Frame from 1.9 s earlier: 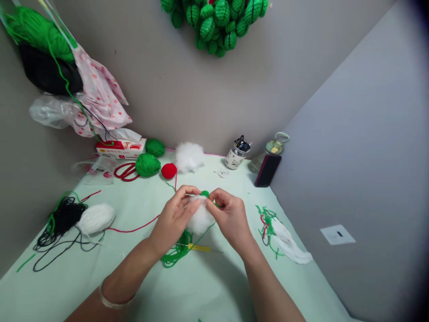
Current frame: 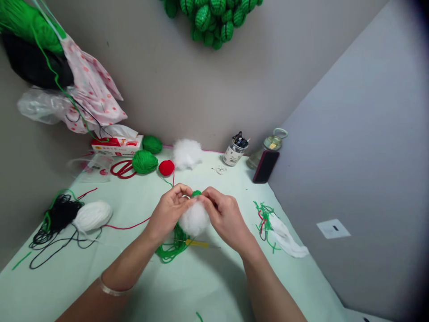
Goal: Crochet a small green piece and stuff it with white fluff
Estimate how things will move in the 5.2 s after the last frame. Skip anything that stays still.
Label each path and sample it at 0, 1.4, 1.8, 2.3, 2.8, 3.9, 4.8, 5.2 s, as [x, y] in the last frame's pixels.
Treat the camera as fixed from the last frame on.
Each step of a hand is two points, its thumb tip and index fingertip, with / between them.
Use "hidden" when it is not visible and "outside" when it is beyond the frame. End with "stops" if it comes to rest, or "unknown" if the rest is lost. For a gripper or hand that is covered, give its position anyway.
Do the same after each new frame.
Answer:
right hand: [201, 197]/[202, 208] [198, 202]/[203, 209] [205, 201]/[209, 211] [198, 207]/[202, 214] [200, 207]/[201, 216] [198, 202]/[197, 211] [201, 206]/[201, 214] [207, 202]/[208, 213]

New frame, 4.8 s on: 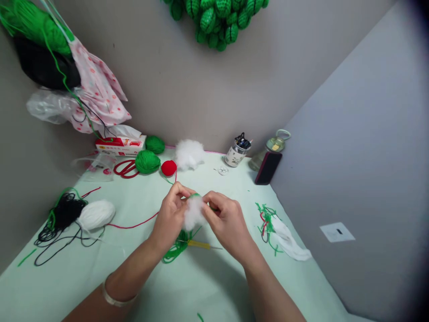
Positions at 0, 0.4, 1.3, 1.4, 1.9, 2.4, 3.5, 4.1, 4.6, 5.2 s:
small green crocheted piece: [196, 196] [203, 197] [195, 196] [190, 197] [193, 196] [203, 194] [197, 200] [205, 196] [195, 195] [196, 196]
small wad of white fluff: [194, 213] [201, 217] [192, 213] [186, 214] [190, 214] [200, 212] [194, 217] [201, 215] [195, 210] [192, 210]
right hand: [203, 207]/[204, 215] [210, 203]/[210, 214] [198, 209]/[201, 219] [194, 213]/[197, 222] [207, 202]/[211, 201] [205, 203]/[209, 212] [200, 209]/[205, 221] [208, 202]/[212, 214] [204, 203]/[207, 212] [202, 204]/[202, 207]

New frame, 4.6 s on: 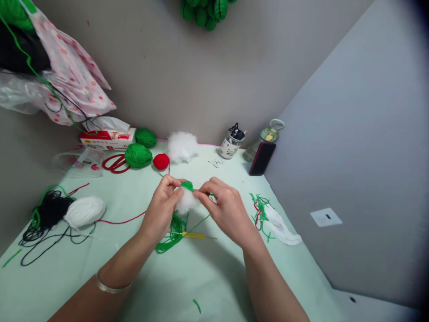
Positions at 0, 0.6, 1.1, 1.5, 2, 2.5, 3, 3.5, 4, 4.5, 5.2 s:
small wad of white fluff: [186, 201] [184, 201] [193, 201] [183, 206] [190, 205] [185, 204] [185, 203] [188, 203] [188, 204] [186, 202] [181, 209]
left hand: [188, 186]/[180, 188] [186, 185]/[179, 190] [196, 191]/[186, 192] [188, 189]/[177, 191] [194, 191]/[183, 194] [191, 188]/[179, 190] [191, 187]/[179, 190] [195, 191]/[181, 193] [191, 185]/[185, 191] [189, 191]/[179, 191] [189, 189]/[179, 193]
right hand: [196, 194]/[199, 203] [194, 195]/[194, 198] [203, 198]/[204, 206] [187, 202]/[193, 214] [198, 195]/[200, 208] [199, 194]/[205, 204] [193, 193]/[195, 204] [197, 199]/[195, 209] [199, 194]/[202, 206] [189, 198]/[193, 208] [190, 204]/[193, 211]

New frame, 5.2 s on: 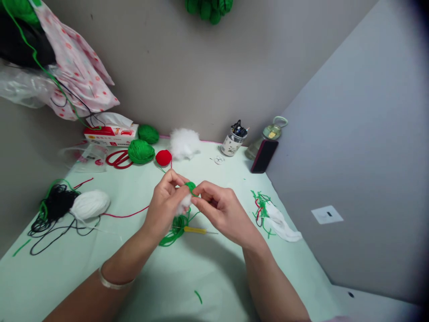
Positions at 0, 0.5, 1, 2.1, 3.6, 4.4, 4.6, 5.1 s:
small green crocheted piece: [190, 187] [199, 182] [189, 183] [198, 182] [190, 183] [192, 184] [200, 177] [194, 181]
small wad of white fluff: [184, 203] [193, 197] [183, 199] [191, 197] [188, 202] [184, 201] [192, 192] [197, 196]
left hand: [192, 184]/[182, 188] [201, 189]/[189, 187] [191, 183]/[182, 188] [198, 185]/[189, 185] [191, 186]/[182, 185] [192, 182]/[186, 183] [190, 176]/[191, 178] [197, 184]/[195, 179]
right hand: [193, 199]/[196, 206] [201, 187]/[204, 200] [195, 192]/[198, 200] [199, 189]/[209, 198] [191, 193]/[198, 202] [194, 195]/[200, 204] [200, 186]/[205, 197] [200, 185]/[203, 196]

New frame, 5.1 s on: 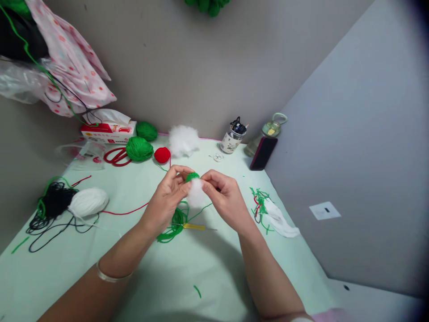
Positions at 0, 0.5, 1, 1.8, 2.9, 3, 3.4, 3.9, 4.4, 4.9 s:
small green crocheted piece: [192, 177] [195, 177] [188, 181] [186, 183] [188, 181] [187, 181] [189, 178] [186, 178] [160, 160] [141, 151]
small wad of white fluff: [196, 192] [195, 195] [186, 196] [184, 198] [183, 190] [182, 190] [186, 188] [186, 191] [159, 173] [140, 167]
left hand: [196, 181]/[194, 176] [195, 181]/[194, 175] [190, 180]/[186, 178] [190, 183]/[185, 182] [191, 181]/[185, 179] [189, 181]/[184, 178] [196, 186]/[189, 175] [192, 181]/[184, 176] [166, 161]/[155, 158] [147, 152]/[136, 145]
right hand: [198, 181]/[201, 192] [199, 185]/[205, 195] [192, 195]/[195, 200] [192, 198]/[194, 206] [193, 195]/[194, 206] [190, 196]/[193, 208] [192, 182]/[198, 195] [192, 189]/[194, 199] [205, 190]/[202, 186] [208, 230]/[200, 234]

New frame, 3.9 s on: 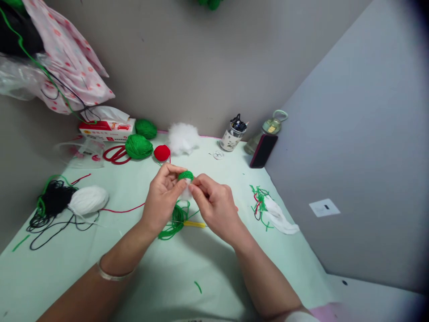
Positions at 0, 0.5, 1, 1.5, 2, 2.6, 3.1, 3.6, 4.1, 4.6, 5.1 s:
small green crocheted piece: [186, 175] [159, 158] [140, 148] [185, 170] [186, 171] [188, 175] [183, 172] [192, 179] [200, 180] [201, 176] [188, 173]
small wad of white fluff: [186, 189] [159, 171] [140, 164] [177, 181] [178, 181] [183, 183] [175, 182] [185, 189] [193, 190] [201, 191] [188, 185]
yellow-handled crochet hook: [195, 224] [195, 224] [197, 225] [224, 208] [208, 200] [206, 202] [196, 200] [213, 185] [214, 187] [215, 185] [209, 182]
loose coil of green yarn: [174, 222] [174, 222] [174, 222] [189, 203] [188, 198] [188, 200] [184, 199] [191, 201] [191, 203] [195, 205] [193, 200]
left hand: [192, 179]/[185, 174] [166, 158]/[155, 155] [146, 149]/[136, 142] [189, 174]/[187, 165] [189, 175]/[188, 167] [189, 176]/[189, 173] [185, 174]/[184, 169] [192, 178]/[195, 175] [190, 171]/[202, 174] [204, 180]/[212, 173] [194, 175]/[194, 174]
right hand: [192, 186]/[195, 197] [205, 188]/[203, 184] [208, 227]/[201, 231] [220, 196]/[209, 203] [198, 188]/[187, 193] [197, 187]/[188, 194] [188, 197]/[175, 205] [200, 187]/[203, 174] [201, 188]/[200, 174] [205, 183]/[203, 173] [208, 186]/[199, 181]

